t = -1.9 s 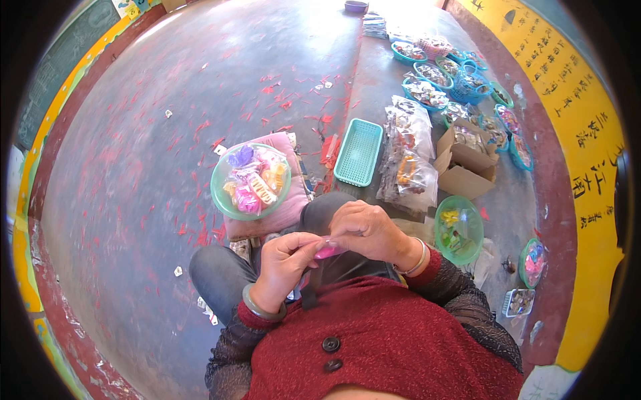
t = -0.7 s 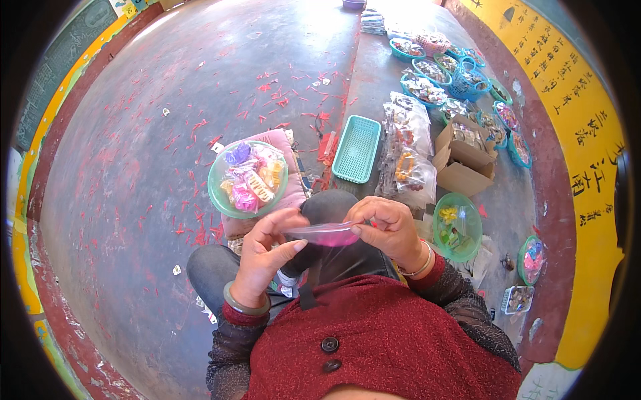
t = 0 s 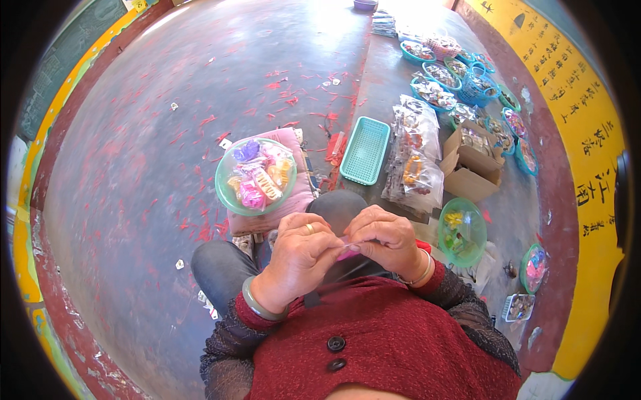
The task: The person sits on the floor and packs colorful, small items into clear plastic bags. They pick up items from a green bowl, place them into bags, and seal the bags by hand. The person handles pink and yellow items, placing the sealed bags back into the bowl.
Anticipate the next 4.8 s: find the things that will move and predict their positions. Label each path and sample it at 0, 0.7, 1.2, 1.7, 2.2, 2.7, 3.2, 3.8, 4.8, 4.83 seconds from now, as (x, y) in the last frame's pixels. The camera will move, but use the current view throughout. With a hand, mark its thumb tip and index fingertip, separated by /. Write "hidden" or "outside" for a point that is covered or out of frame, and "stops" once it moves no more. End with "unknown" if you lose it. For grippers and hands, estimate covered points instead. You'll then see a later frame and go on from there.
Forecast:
clear zip bag with pink item: (348, 251) (347, 207) (360, 216) (353, 233) (352, 233) (348, 232) (344, 237) (315, 220) (248, 189) (247, 187)
left hand: (340, 250)/(340, 245) (317, 219)/(315, 186) (338, 222)/(345, 211) (335, 246)/(340, 238) (334, 225)/(334, 228) (336, 224)/(335, 228) (330, 222)/(329, 225) (312, 219)/(316, 201) (255, 217)/(247, 210) (254, 217)/(245, 209)
right hand: (351, 246)/(355, 241) (378, 196)/(377, 194) (385, 226)/(385, 204) (379, 236)/(371, 235) (372, 227)/(375, 222) (363, 254)/(356, 236) (360, 243)/(355, 223) (322, 212)/(323, 195) (260, 186)/(260, 184) (255, 183)/(257, 181)

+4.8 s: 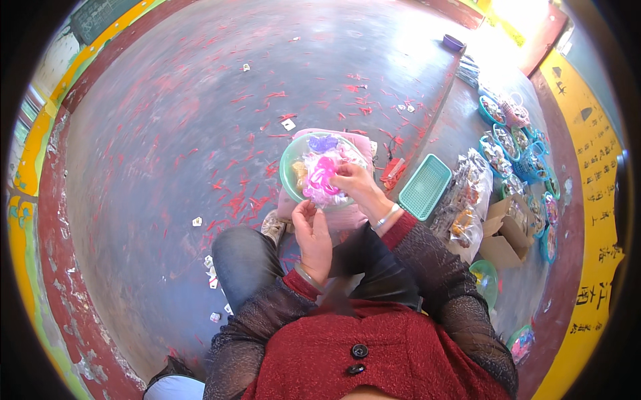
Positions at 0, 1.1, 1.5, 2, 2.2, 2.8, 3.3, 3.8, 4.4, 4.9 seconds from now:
clear zip bag with pink item: (322, 180) (296, 173) stops
left hand: (320, 213)/(312, 201) (346, 228)/(342, 211) (347, 227)/(346, 212) (348, 227)/(349, 214) (349, 228)/(351, 215) (352, 229)/(357, 220) (344, 227)/(351, 219) outside outside outside
right hand: (331, 180)/(330, 177) (297, 175)/(311, 172) (300, 176)/(310, 175) (300, 182)/(315, 182) (304, 172)/(310, 156) (305, 189)/(300, 168) (312, 187)/(308, 162) (408, 252)/(410, 243) (463, 283)/(464, 277) (475, 288)/(469, 289)

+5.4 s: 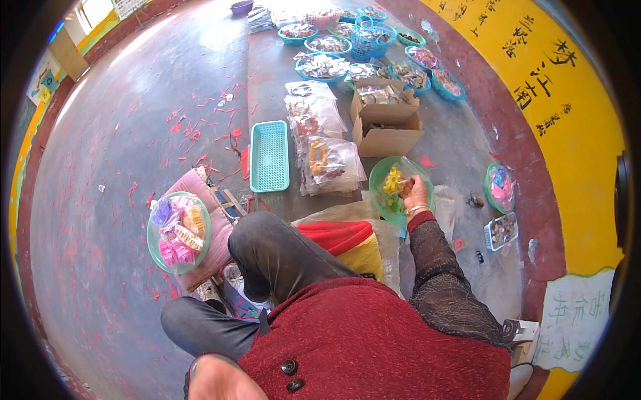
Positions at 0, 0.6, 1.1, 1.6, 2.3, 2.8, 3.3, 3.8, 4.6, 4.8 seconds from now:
clear zip bag with yellow item: (397, 181) (240, 251) (248, 263) (248, 262) (240, 274) (242, 268) (238, 278) (250, 253) stops
left hand: outside (245, 264)/(249, 241) (252, 269)/(255, 256) (245, 257)/(248, 250) (238, 266)/(248, 271) (241, 271)/(250, 277) (269, 280)/(267, 284) (222, 255)/(218, 246) (254, 259)/(246, 242) (255, 259)/(245, 243)
right hand: (412, 176)/(408, 177) (264, 242)/(254, 244) (266, 230)/(261, 225) (266, 245)/(264, 245) (247, 262)/(255, 261) (257, 236)/(257, 232) (274, 275)/(261, 270) (274, 243)/(270, 234) (272, 245)/(268, 237) (270, 247)/(265, 239)

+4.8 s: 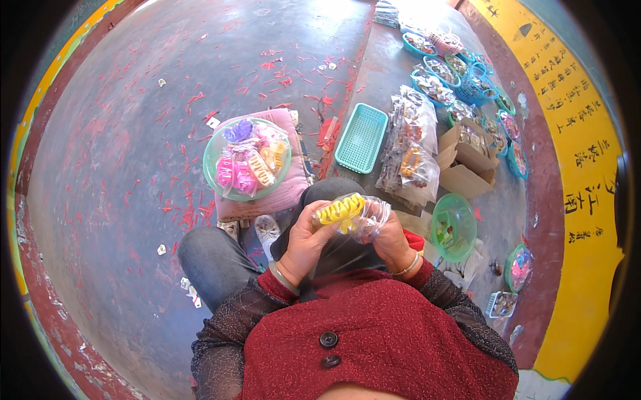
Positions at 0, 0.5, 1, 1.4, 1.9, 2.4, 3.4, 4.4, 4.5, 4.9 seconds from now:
clear zip bag with yellow item: (346, 213) (342, 213) (349, 208) (349, 210) (343, 221) (339, 232) (348, 237) (346, 213) (344, 216) (343, 225)
left hand: (336, 223)/(332, 202) (331, 222)/(327, 201) (328, 222)/(329, 215) (318, 217)/(317, 217) (316, 207)/(326, 205) (317, 210)/(325, 207) (336, 232)/(340, 218) (325, 223)/(330, 204) (322, 220)/(327, 203) (334, 221)/(336, 212)
right hand: (358, 217)/(354, 208) (348, 228)/(342, 211) (361, 211)/(353, 206) (363, 211)/(354, 205) (360, 217)/(348, 210) (349, 224)/(347, 230) (357, 231)/(348, 220) (370, 214)/(356, 206) (366, 219)/(354, 208) (353, 233)/(352, 210)

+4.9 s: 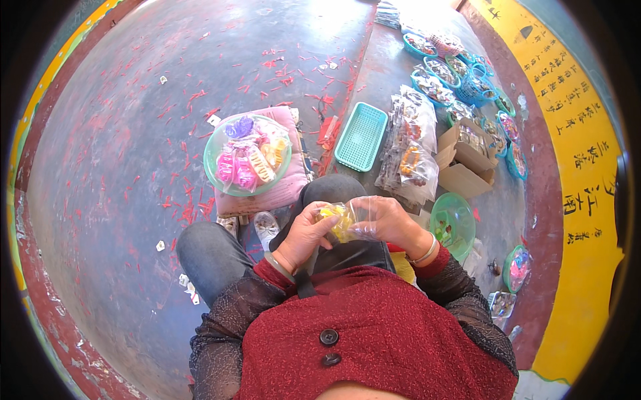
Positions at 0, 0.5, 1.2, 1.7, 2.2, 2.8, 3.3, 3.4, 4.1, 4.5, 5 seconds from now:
clear zip bag with yellow item: (343, 221) (356, 205) (341, 201) (342, 204) (345, 203) (345, 205) (330, 214) (331, 210) (313, 187) (340, 193) (348, 189)
left hand: (333, 217)/(335, 208) (333, 221)/(336, 208) (327, 215)/(331, 219) (333, 219)/(337, 223) (339, 227)/(342, 232) (318, 214)/(319, 224) (315, 208)/(326, 202) (311, 203)/(322, 198) (293, 196)/(300, 183) (312, 203)/(306, 175) (325, 188)/(333, 185)
right hand: (352, 229)/(351, 206) (364, 205)/(360, 199) (358, 208)/(350, 202) (356, 215)/(351, 214) (359, 212)/(354, 214) (360, 210)/(358, 213) (362, 193)/(352, 190) (371, 184)/(358, 180) (340, 185)/(323, 175) (359, 180)/(340, 176) (375, 172)/(361, 172)

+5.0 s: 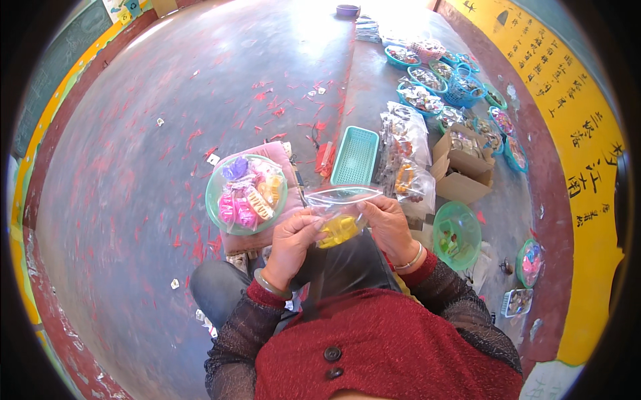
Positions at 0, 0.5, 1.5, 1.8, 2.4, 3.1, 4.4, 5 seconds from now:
clear zip bag with yellow item: (340, 221) (356, 203) (335, 205) (326, 214) (328, 214) (330, 221) (332, 212) (351, 217)
left hand: (318, 223)/(325, 219) (328, 207)/(334, 192) (320, 196)/(324, 191) (314, 204)/(319, 200) (321, 209)/(320, 195) (311, 215)/(308, 207) (312, 205)/(314, 188) (328, 221)/(336, 207)
right hand: (363, 202)/(351, 203) (371, 191)/(363, 186) (359, 191)/(355, 184) (356, 197)/(352, 192) (334, 206)/(333, 202) (348, 209)/(345, 206) (351, 202)/(343, 200) (364, 223)/(356, 212)

